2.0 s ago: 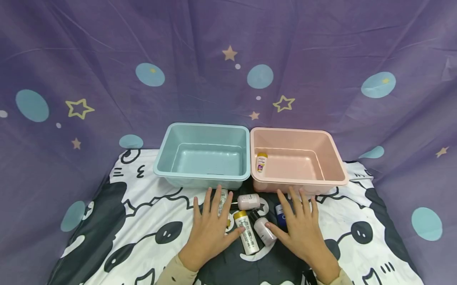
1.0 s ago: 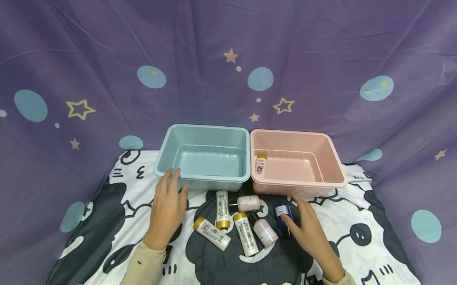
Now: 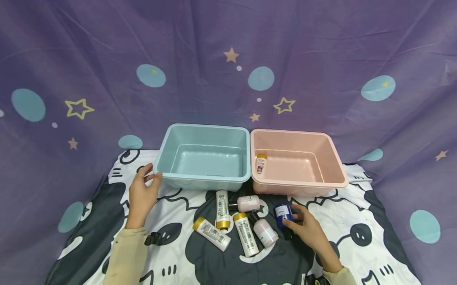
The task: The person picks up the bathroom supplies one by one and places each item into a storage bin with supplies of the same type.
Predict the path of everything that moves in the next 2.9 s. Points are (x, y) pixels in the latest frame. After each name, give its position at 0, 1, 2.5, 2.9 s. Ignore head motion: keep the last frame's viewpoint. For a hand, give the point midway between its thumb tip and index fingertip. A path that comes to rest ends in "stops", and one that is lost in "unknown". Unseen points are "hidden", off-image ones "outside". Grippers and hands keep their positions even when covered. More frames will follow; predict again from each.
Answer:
blue bottle with black cap: (284, 216) (276, 206) (217, 133) (211, 165)
right hand: (282, 212) (275, 203) (213, 130) (216, 128)

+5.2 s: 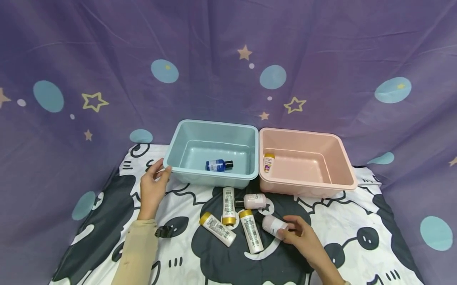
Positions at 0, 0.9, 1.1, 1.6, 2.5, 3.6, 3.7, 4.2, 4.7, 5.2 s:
pale pink bottle with black cap: (273, 226) (270, 185) (261, 163) (233, 129) (202, 156) stops
right hand: (275, 223) (278, 183) (270, 160) (238, 123) (232, 120) (268, 183) (269, 189) (264, 199) (255, 198) (256, 200)

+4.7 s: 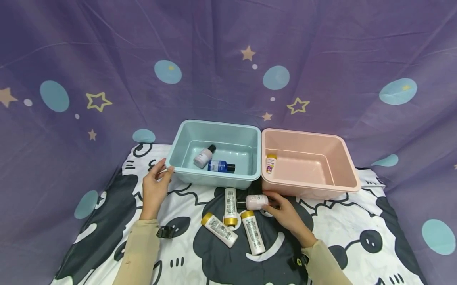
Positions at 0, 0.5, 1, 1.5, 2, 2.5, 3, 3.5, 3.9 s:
pale pink bottle with black cap: (256, 203) (255, 203) (260, 205) (263, 207) (264, 204) (264, 190) (252, 154) (231, 123) (225, 127)
right hand: (257, 199) (258, 200) (264, 204) (268, 205) (271, 202) (272, 188) (259, 150) (236, 119) (227, 120)

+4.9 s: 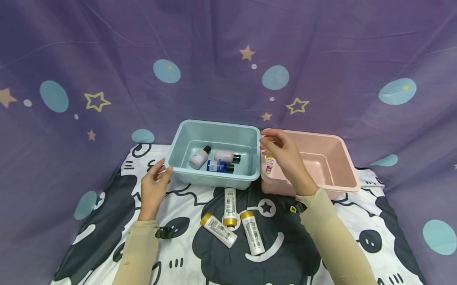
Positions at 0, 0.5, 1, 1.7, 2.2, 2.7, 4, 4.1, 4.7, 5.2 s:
white tube with gold cap: (218, 230) (218, 230) (218, 230) (218, 230) (218, 230) (218, 230) (221, 230) (222, 230) (240, 218) (282, 162)
left hand: (163, 162) (162, 162) (162, 162) (162, 172) (186, 188) (205, 207) (207, 223) (207, 222) (221, 205) (263, 153)
right hand: (256, 136) (283, 162) (304, 178) (326, 184) (346, 182) (352, 182) stops

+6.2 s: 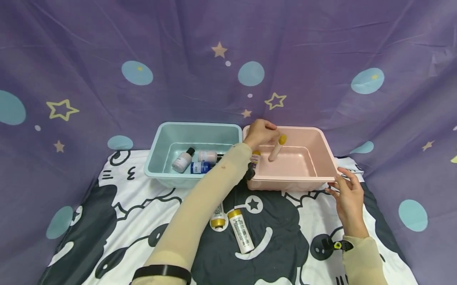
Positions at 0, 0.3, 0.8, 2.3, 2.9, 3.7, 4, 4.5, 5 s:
white tube with gold cap: (277, 147) (289, 167) stops
white tube with gold cap: (218, 214) (218, 214) (218, 214) (219, 208) (219, 209) (232, 202) (243, 180) (270, 142) (282, 133)
left hand: (273, 132) (261, 131) (226, 157) (211, 199) (212, 199) (225, 191) (237, 170) (266, 134) (277, 127)

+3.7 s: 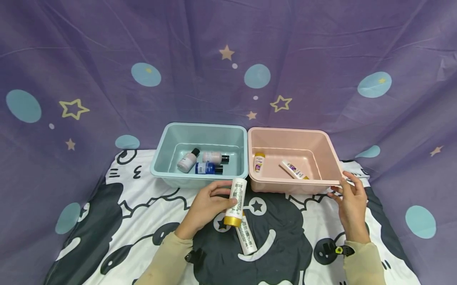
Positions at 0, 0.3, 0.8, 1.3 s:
white tube with gold cap: (236, 202) (248, 180) (275, 144) (287, 135)
left hand: (230, 191) (242, 170) (271, 136) (282, 129)

